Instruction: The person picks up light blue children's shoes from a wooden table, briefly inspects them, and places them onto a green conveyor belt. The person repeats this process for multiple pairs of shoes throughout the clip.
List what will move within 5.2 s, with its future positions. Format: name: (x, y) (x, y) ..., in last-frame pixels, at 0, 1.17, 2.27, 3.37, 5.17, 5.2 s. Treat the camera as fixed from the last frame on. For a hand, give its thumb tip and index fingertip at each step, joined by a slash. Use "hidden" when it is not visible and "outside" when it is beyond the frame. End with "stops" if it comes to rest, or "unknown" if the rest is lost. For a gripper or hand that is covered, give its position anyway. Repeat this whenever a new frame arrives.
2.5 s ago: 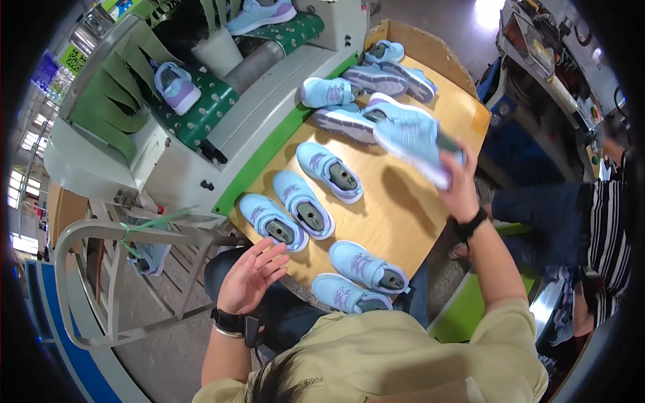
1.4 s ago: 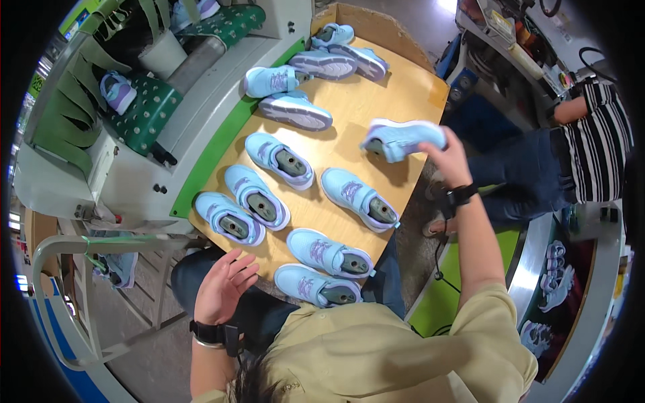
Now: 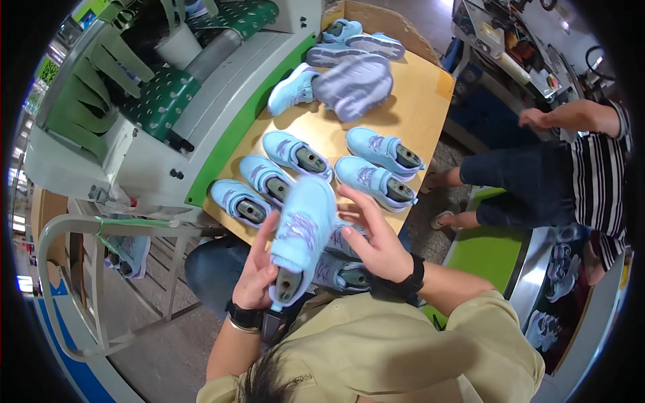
light blue children's shoe: (302, 237) (359, 205) (358, 211) hidden hidden hidden
light blue children's shoe: (345, 242) (343, 237) (171, 87) (142, 74) stops
light blue children's shoe: (341, 274) (341, 274) (341, 274) (329, 269) (143, 80) (143, 80)
left hand: (278, 268)/(277, 213) (315, 249)/(301, 232) (153, 105)/(179, 87) (236, 230)/(254, 216) (185, 116)/(201, 99) (188, 118)/(205, 101)
right hand: (338, 245)/(339, 193) (400, 212)/(408, 186) (373, 229)/(382, 191) (354, 290)/(342, 255) (298, 81)/(322, 52) (305, 98)/(326, 69)

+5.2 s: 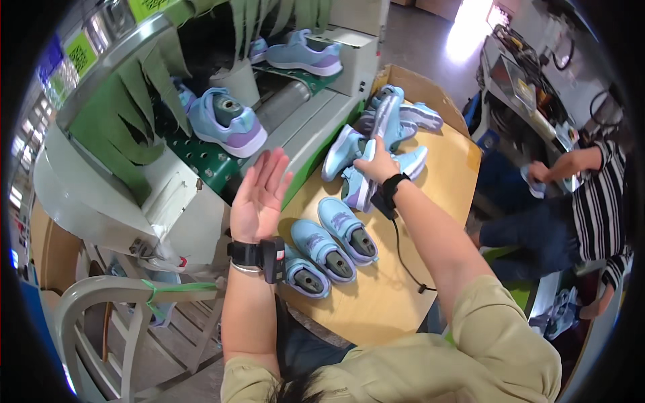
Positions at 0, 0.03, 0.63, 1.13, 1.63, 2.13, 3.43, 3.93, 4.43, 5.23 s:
light blue children's shoe: hidden hidden (391, 301) (378, 323) (371, 328) stops
light blue children's shoe: hidden hidden (448, 236) (396, 295) (390, 301) stops
light blue children's shoe: hidden hidden (403, 176) (403, 176) (400, 171) (425, 239) (354, 104) (284, 51) (284, 51) hidden
light blue children's shoe: hidden hidden hidden hidden hidden hidden hidden (407, 105) (414, 209) (400, 290)
light blue children's shoe: hidden hidden hidden hidden hidden hidden hidden (424, 120) (417, 197) (417, 197)
left hand: (257, 167)/(275, 152) (260, 170)/(278, 155) (397, 313)/(385, 280) (383, 331)/(381, 327) (351, 338)/(350, 329) (340, 326)/(342, 315) (214, 164)/(253, 148) (241, 292)/(254, 271) (287, 295)/(298, 278) (347, 284)/(384, 249)
right hand: (359, 147)/(383, 120) (362, 164)/(383, 137) (453, 234)/(458, 206) (405, 319)/(404, 292) (383, 200)/(386, 177) (434, 265)/(436, 233) (371, 112)/(376, 82) (388, 90)/(401, 90) (415, 233)/(415, 218) (446, 280)/(416, 229)

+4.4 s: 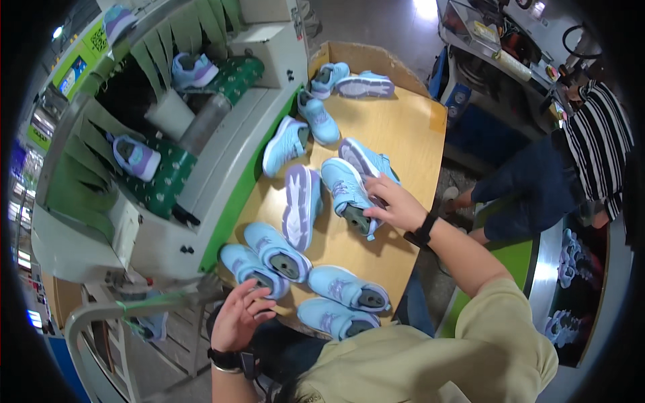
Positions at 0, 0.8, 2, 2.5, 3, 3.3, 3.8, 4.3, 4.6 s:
light blue children's shoe: (349, 289) (349, 289) (216, 60) (201, 76) (201, 76) (201, 76) hidden hidden hidden
light blue children's shoe: (348, 194) (277, 300) (137, 169) stops
light blue children's shoe: (301, 205) (301, 205) (301, 205) (301, 205) (301, 205) (301, 205) (301, 205) (281, 214) (305, 191)
light blue children's shoe: (369, 161) (369, 161) (369, 161) (375, 190) (347, 279) (354, 288) stops
light blue children's shoe: hidden hidden hidden (343, 146) (343, 146) (344, 143) (362, 242) (362, 258) (362, 258)
left hand: (237, 299)/(251, 281) (268, 288)/(316, 243) (188, 204)/(214, 184) (229, 290)/(245, 273) (270, 298)/(284, 281) (269, 310)/(280, 293) (270, 307)/(280, 293) (275, 297)/(285, 284) (261, 310)/(270, 298)
right hand: (368, 215)/(367, 198) (370, 276)/(345, 218) (250, 61)/(240, 40) (383, 195)/(388, 178) (366, 301)/(358, 261) (345, 143)/(364, 151) (373, 256)/(373, 231) (285, 217)/(269, 221) (316, 185)/(312, 168)

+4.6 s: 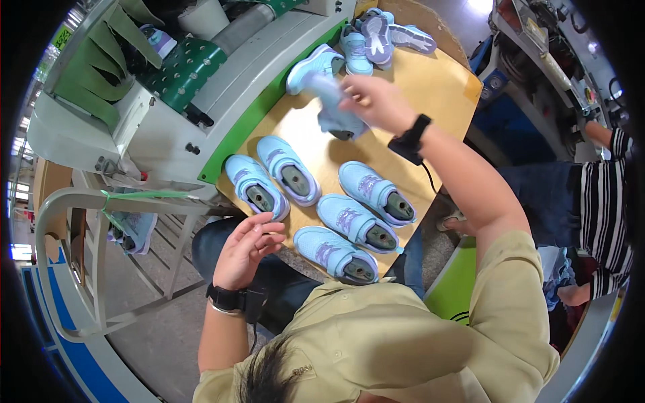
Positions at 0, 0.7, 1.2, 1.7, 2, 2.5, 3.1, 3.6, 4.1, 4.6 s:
light blue children's shoe: (335, 106) (404, 148) (409, 136) (402, 167) stops
light blue children's shoe: (312, 66) (312, 66) (312, 66) (312, 66) (314, 71) (297, 225) (303, 229) (305, 233) (306, 233) (292, 202)
left hand: (258, 226)/(270, 216) (272, 220)/(283, 212) (265, 220)/(274, 211) (270, 225)/(281, 218) (264, 217)/(274, 206) (248, 212)/(334, 200) (256, 209)/(332, 204) (258, 209)/(334, 220) (273, 220)/(326, 225) (246, 180)/(321, 197)
right hand: (345, 107)/(345, 89) (408, 171)/(408, 122) (408, 154)/(405, 126) (306, 85)/(293, 80) (322, 74)/(321, 48) (320, 168)/(305, 152) (337, 163)/(319, 177) (340, 175)/(328, 190) (342, 187)/(350, 191) (532, 149)/(524, 147)

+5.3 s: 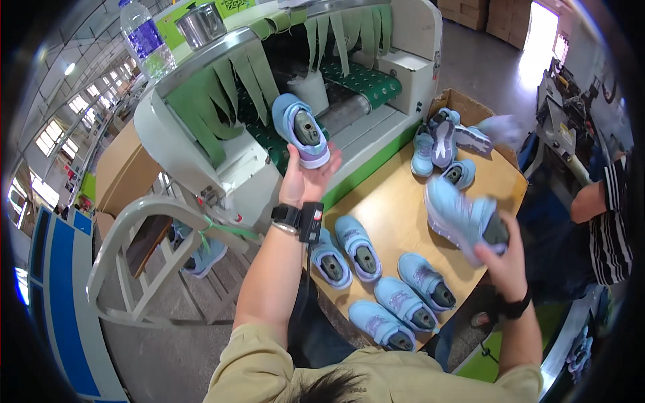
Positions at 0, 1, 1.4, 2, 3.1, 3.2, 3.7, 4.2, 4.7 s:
light blue children's shoe: (426, 281) (438, 249) (435, 241) (444, 253) stops
light blue children's shoe: (300, 129) (267, 108) (267, 108) (267, 108) hidden hidden hidden hidden hidden
light blue children's shoe: (464, 217) (346, 71) (346, 71) (346, 71) hidden hidden hidden hidden hidden
light blue children's shoe: (457, 175) (457, 175) (457, 175) (450, 186) (368, 215) (367, 219) (379, 221) stops
light blue children's shoe: hidden hidden hidden hidden hidden hidden (406, 195) (408, 190) (418, 237)
left hand: (291, 145)/(319, 138) (313, 267)/(333, 261) (320, 275)/(338, 271) (301, 284)/(316, 281) (307, 280)/(321, 273) (308, 280)/(321, 273) (305, 283)/(318, 275) (308, 282)/(320, 274) (378, 237)/(410, 244)
right hand: (480, 248)/(495, 215) (452, 268)/(459, 258) (443, 264)/(453, 245) (445, 185)/(455, 170) (401, 242)/(385, 205) (395, 250)/(380, 214) (389, 241)/(392, 205) (424, 199)/(429, 182) (442, 173)/(429, 177)

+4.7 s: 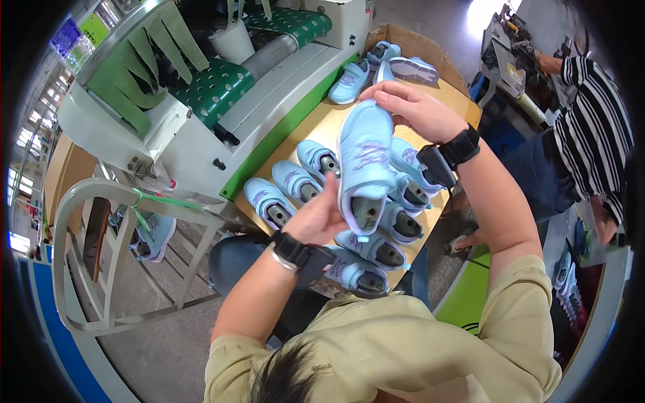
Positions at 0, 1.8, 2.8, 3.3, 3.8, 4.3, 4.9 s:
light blue children's shoe: (408, 191) (408, 191) (408, 191) (408, 191) (408, 191) (393, 183) (396, 191)
light blue children's shoe: (365, 166) (178, 68) (178, 68) (178, 68) (178, 68) hidden hidden
light blue children's shoe: hidden (399, 155) (301, 176) (315, 171) stops
light blue children's shoe: (375, 82) (375, 82) (375, 82) (372, 86) (333, 137) stops
left hand: (322, 173)/(359, 177) (333, 166)/(366, 181) (287, 183)/(272, 164) (300, 187)/(290, 172) (304, 187)/(286, 164) (268, 207)/(276, 202) (251, 235)/(253, 226)
right hand: (382, 95)/(368, 104) (419, 164)/(429, 130) (314, 200)/(308, 154) (369, 85)/(389, 86) (337, 140)/(336, 115) (406, 197)/(408, 175) (369, 117)/(387, 125)

